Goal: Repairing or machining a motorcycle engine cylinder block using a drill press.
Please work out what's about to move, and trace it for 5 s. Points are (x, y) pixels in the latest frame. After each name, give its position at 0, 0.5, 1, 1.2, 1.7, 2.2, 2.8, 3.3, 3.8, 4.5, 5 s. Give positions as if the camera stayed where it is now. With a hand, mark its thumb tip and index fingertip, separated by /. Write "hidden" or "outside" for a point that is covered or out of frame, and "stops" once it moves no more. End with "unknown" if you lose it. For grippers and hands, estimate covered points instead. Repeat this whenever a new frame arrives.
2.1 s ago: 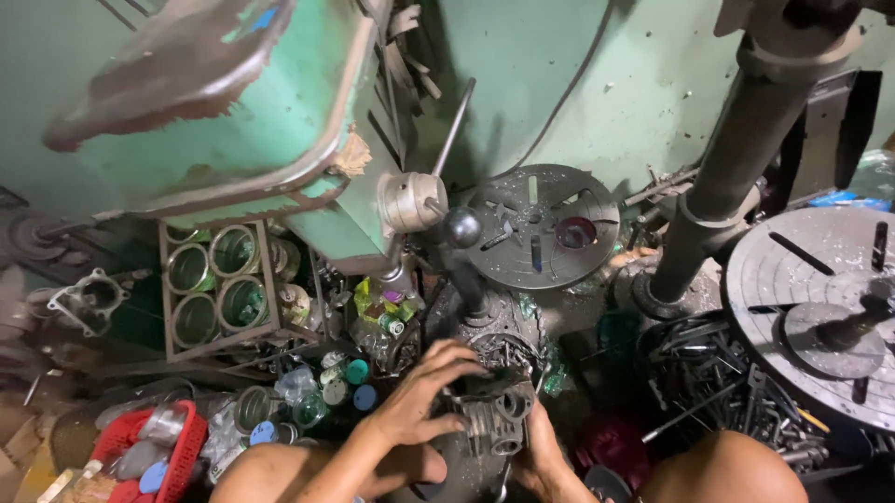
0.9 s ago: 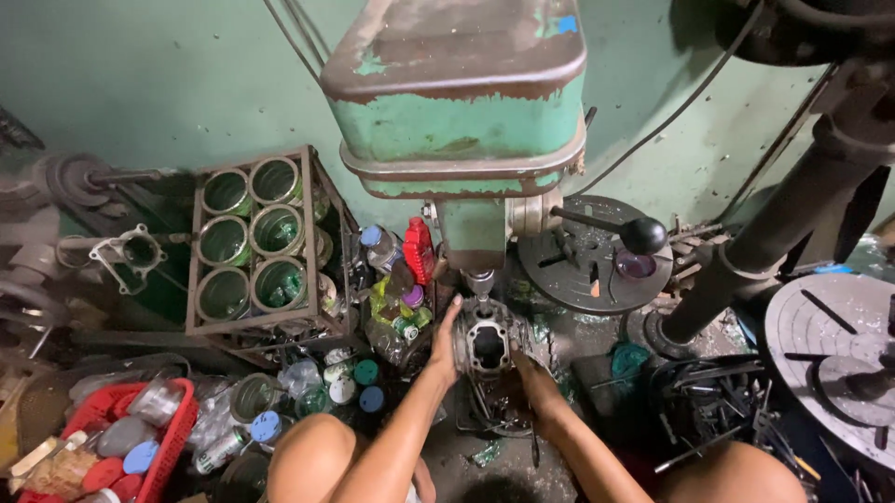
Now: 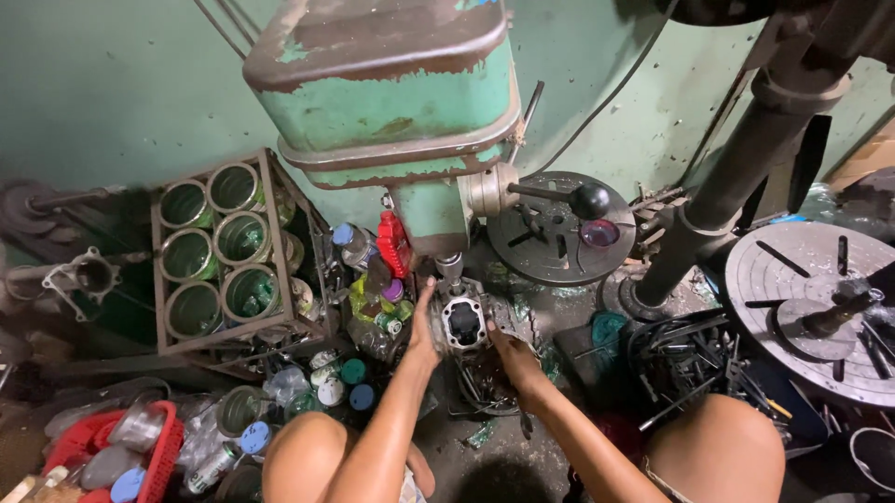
steel combination wrench: hidden hidden (470, 370) (433, 364) (410, 339) (516, 306) (517, 247) (517, 319) (511, 261) (501, 286) (493, 305)
left hand: (429, 285)/(443, 293) (428, 281)/(448, 291) (430, 287)/(454, 295) (436, 305)/(439, 287) (442, 317)/(437, 289) (433, 283)/(451, 291) (430, 279)/(447, 285) (430, 287)/(456, 292) (432, 279)/(449, 284) (430, 274)/(441, 287) (390, 270)/(383, 264)
right hand: (478, 325)/(477, 346) (498, 330)/(494, 350) (469, 372)/(457, 358) (431, 395)/(417, 376) (395, 349)/(399, 348) (539, 294)/(526, 298) (533, 240)/(520, 247) (532, 312)/(512, 311) (512, 246)/(509, 257) (546, 222)/(534, 230) (477, 327)/(481, 315)

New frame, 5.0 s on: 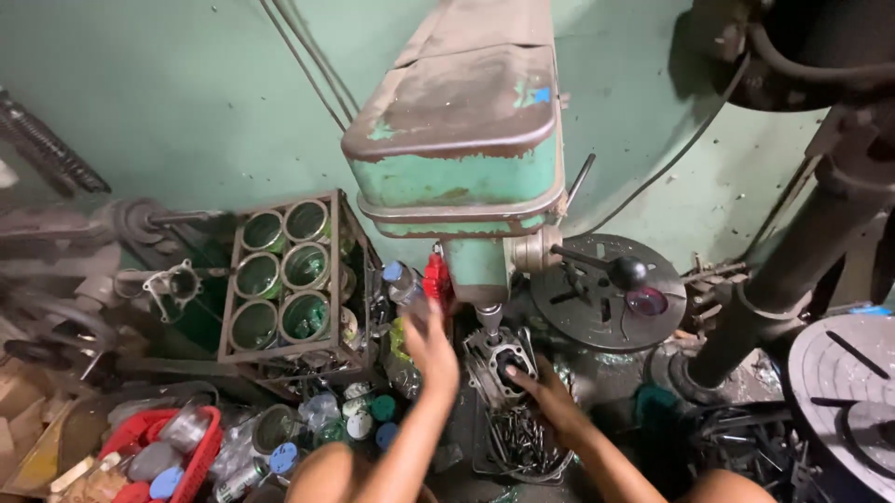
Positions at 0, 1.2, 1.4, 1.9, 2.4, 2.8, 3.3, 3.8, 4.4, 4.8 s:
left hand: (434, 306)/(428, 299) (501, 304)/(481, 304) (502, 308)/(480, 302) (505, 310)/(481, 315) (507, 315)/(486, 319) (506, 313)/(482, 314) stops
right hand: (513, 373)/(519, 361) (506, 366)/(527, 351) (505, 366)/(524, 349) (507, 366)/(519, 342) (510, 369)/(520, 349) (507, 368)/(524, 349) stops

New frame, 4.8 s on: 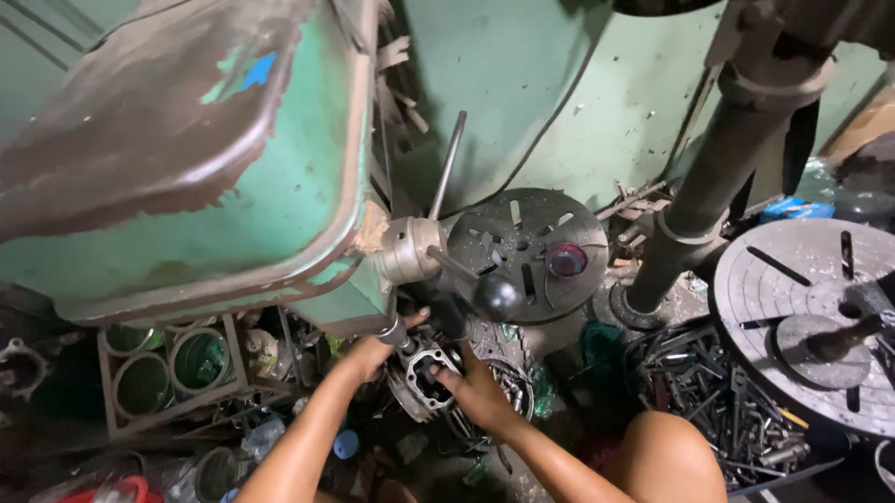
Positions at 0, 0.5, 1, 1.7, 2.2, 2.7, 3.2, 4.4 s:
finned aluminium engine cylinder head: (425, 380) (424, 383) (392, 369) (393, 358) (393, 360) (428, 371) (422, 372) (432, 379)
left hand: (422, 316)/(402, 312) (366, 330)/(372, 323) (562, 315)/(548, 287) (574, 263)/(557, 253) (579, 266)/(561, 250) (375, 388)/(357, 371) (381, 369)/(411, 355) (392, 313)/(392, 308)
right hand: (434, 373)/(451, 339) (439, 375)/(439, 349) (428, 393)/(425, 395) (491, 390)/(489, 378) (445, 381)/(449, 359) (441, 368)/(453, 340) (438, 367)/(458, 343) (444, 372)/(453, 337)

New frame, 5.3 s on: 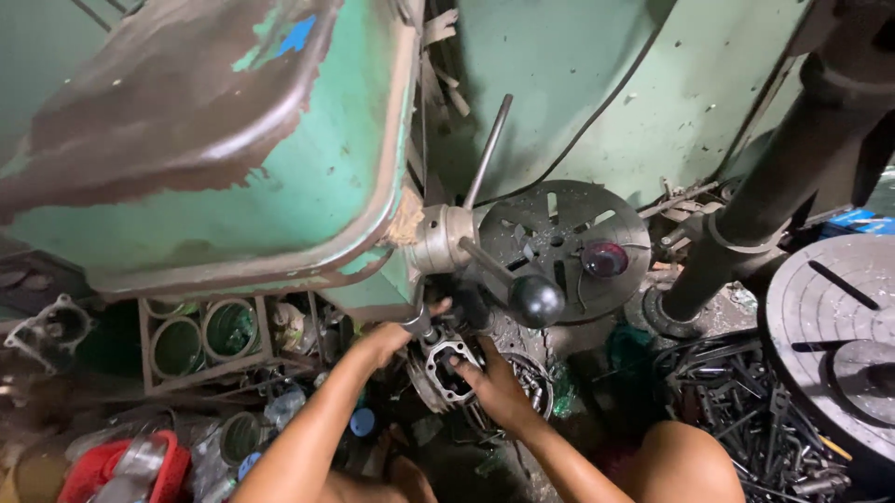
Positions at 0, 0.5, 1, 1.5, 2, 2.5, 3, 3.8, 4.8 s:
left hand: (442, 308)/(428, 311) (443, 305)/(428, 302) (442, 302)/(422, 299) (442, 302)/(422, 296) (444, 301)/(436, 300) (451, 300)/(435, 294) (455, 301)/(439, 298) (453, 296)/(421, 269) (457, 302)/(433, 292)

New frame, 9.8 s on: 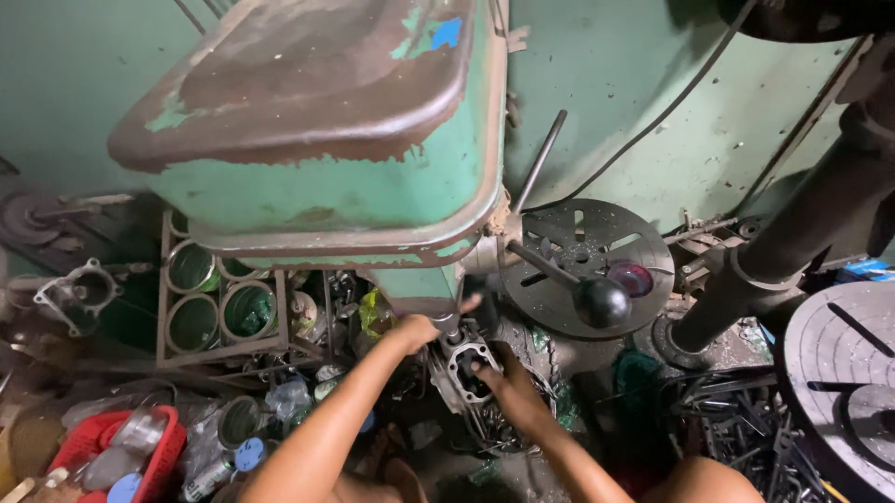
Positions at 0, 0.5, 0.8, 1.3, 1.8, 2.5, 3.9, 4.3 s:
left hand: (474, 299)/(452, 285) (473, 299)/(459, 287) (476, 299)/(454, 289) (473, 298)/(445, 280) (474, 293)/(456, 286) (470, 294)/(448, 276) (465, 302)/(438, 306) (472, 298)/(452, 302)

